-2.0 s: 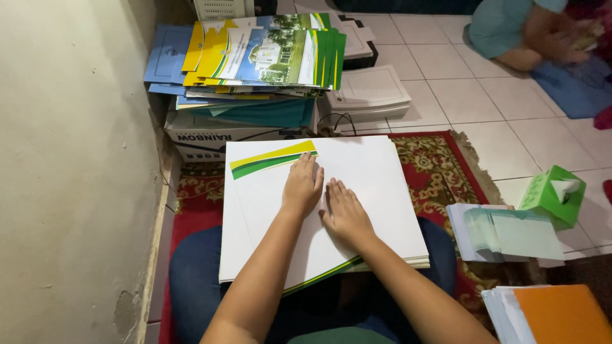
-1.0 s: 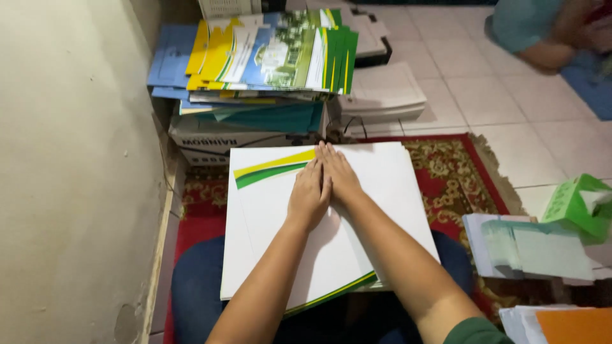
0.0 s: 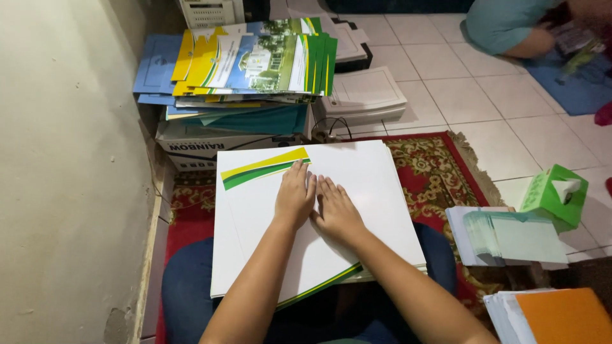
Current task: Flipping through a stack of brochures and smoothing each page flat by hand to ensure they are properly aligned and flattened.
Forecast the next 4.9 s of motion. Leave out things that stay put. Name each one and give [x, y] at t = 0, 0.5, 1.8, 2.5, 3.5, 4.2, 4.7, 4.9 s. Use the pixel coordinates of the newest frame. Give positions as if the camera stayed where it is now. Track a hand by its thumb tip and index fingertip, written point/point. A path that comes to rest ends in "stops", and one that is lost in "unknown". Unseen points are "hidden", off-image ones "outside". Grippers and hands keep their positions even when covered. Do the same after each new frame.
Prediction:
right hand: [307, 208]/[317, 183] [303, 184]/[304, 156] [305, 175]/[296, 148] [311, 213]/[319, 189] [304, 178]/[300, 152] [328, 239]/[336, 213] [327, 238]/[335, 212] [324, 232]/[330, 205]

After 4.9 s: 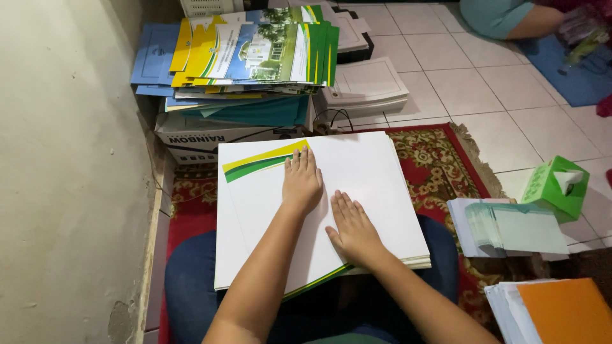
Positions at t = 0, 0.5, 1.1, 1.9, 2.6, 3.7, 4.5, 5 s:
left hand: [317, 169]/[310, 151] [314, 163]/[303, 148] [313, 162]/[306, 151] [310, 155]/[298, 143] [314, 171]/[307, 153] [312, 177]/[300, 155] [313, 174]/[297, 158] [314, 172]/[297, 156]
right hand: [327, 225]/[333, 198] [310, 168]/[301, 143] [316, 201]/[319, 178] [299, 164]/[298, 140] [320, 209]/[327, 185] [327, 214]/[330, 189] [304, 165]/[299, 142] [322, 210]/[324, 185]

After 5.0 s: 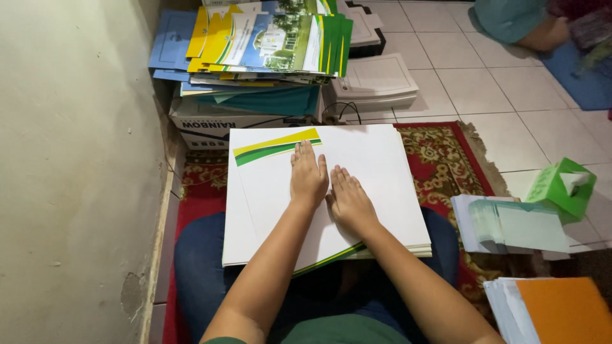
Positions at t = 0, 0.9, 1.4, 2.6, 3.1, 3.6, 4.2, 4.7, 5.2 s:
white brochure with yellow and green stripes: [297, 204] [297, 201] [290, 207] [300, 197] [292, 201] [351, 131] [266, 50] [271, 42] [271, 42]
left hand: [323, 157]/[307, 141] [324, 163]/[316, 147] [323, 141]/[312, 125] [316, 144]/[304, 127] [322, 148]/[310, 128] [283, 131]/[274, 112] [273, 127]/[284, 137] [288, 130]/[295, 123] [323, 154]/[339, 136]
right hand: [328, 194]/[332, 170] [326, 180]/[325, 154] [341, 230]/[347, 203] [318, 164]/[317, 137] [336, 204]/[350, 179] [401, 152]/[404, 154] [292, 55]/[287, 55] [282, 146]/[280, 123] [334, 181]/[340, 142]

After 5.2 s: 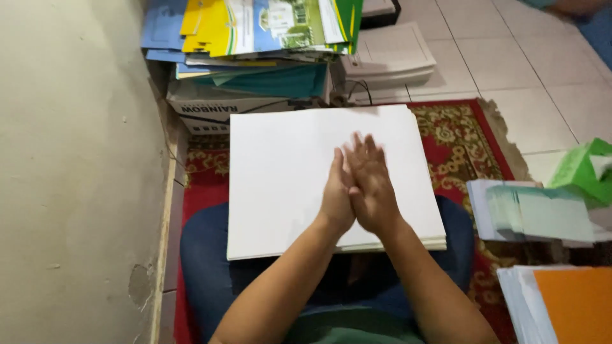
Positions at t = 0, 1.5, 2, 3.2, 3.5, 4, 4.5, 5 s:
white brochure with yellow and green stripes: [327, 180] [330, 186] [300, 163] [290, 183] [287, 186] [291, 187] stops
left hand: [332, 157]/[350, 134] [333, 177]/[327, 157] [255, 158]/[282, 151] [332, 167]/[333, 144] [327, 167]/[325, 143] [326, 154]/[324, 140] [323, 151]/[320, 135] [319, 150]/[315, 134]
right hand: [345, 188]/[352, 142] [428, 191]/[421, 157] [360, 194]/[351, 168] [332, 206]/[338, 178] [331, 205]/[334, 174] [327, 187]/[333, 162] [322, 154]/[322, 124] [323, 160]/[328, 133]

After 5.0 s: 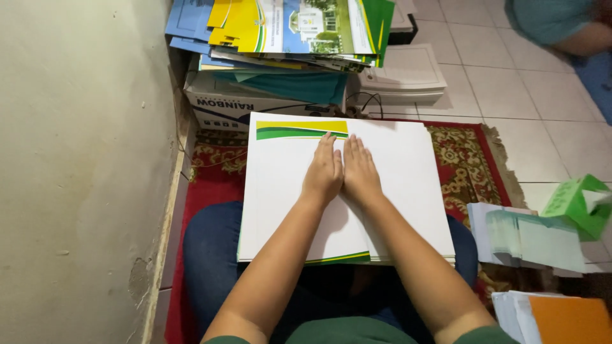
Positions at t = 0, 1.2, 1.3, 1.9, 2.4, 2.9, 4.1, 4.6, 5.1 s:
left hand: [338, 153]/[334, 137] [336, 154]/[334, 139] [336, 154]/[333, 138] [335, 154]/[333, 140] [335, 154]/[333, 140] [335, 156]/[334, 140] [347, 163]/[347, 142] [350, 150]/[345, 131] [343, 164]/[339, 146]
right hand: [338, 164]/[346, 138] [336, 167]/[344, 139] [337, 182]/[347, 153] [336, 170]/[343, 140] [333, 153]/[342, 129] [342, 206]/[349, 180] [343, 206]/[350, 181] [344, 211]/[350, 184] [343, 168]/[344, 143]

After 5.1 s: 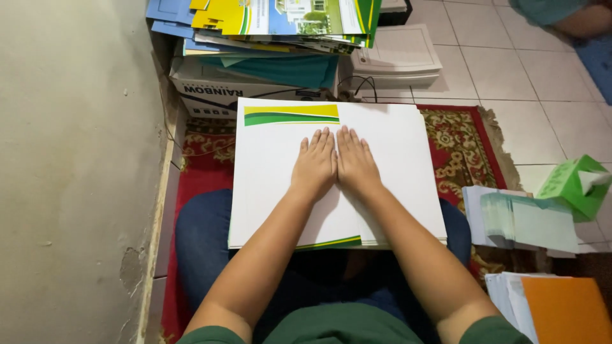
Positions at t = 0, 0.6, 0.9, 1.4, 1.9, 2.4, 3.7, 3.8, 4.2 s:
left hand: [336, 153]/[333, 135] [338, 149]/[330, 131] [339, 151]/[331, 134] [337, 149]/[329, 134] [345, 140]/[336, 119] [345, 130]/[335, 109] [333, 141]/[322, 120] [335, 144]/[325, 121] [348, 139]/[345, 118]
right hand: [337, 157]/[338, 132] [334, 162]/[337, 136] [340, 192]/[344, 166] [331, 146]/[333, 120] [336, 204]/[343, 176] [339, 206]/[344, 177] [334, 154]/[339, 131] [340, 162]/[343, 139] [345, 191]/[350, 165]

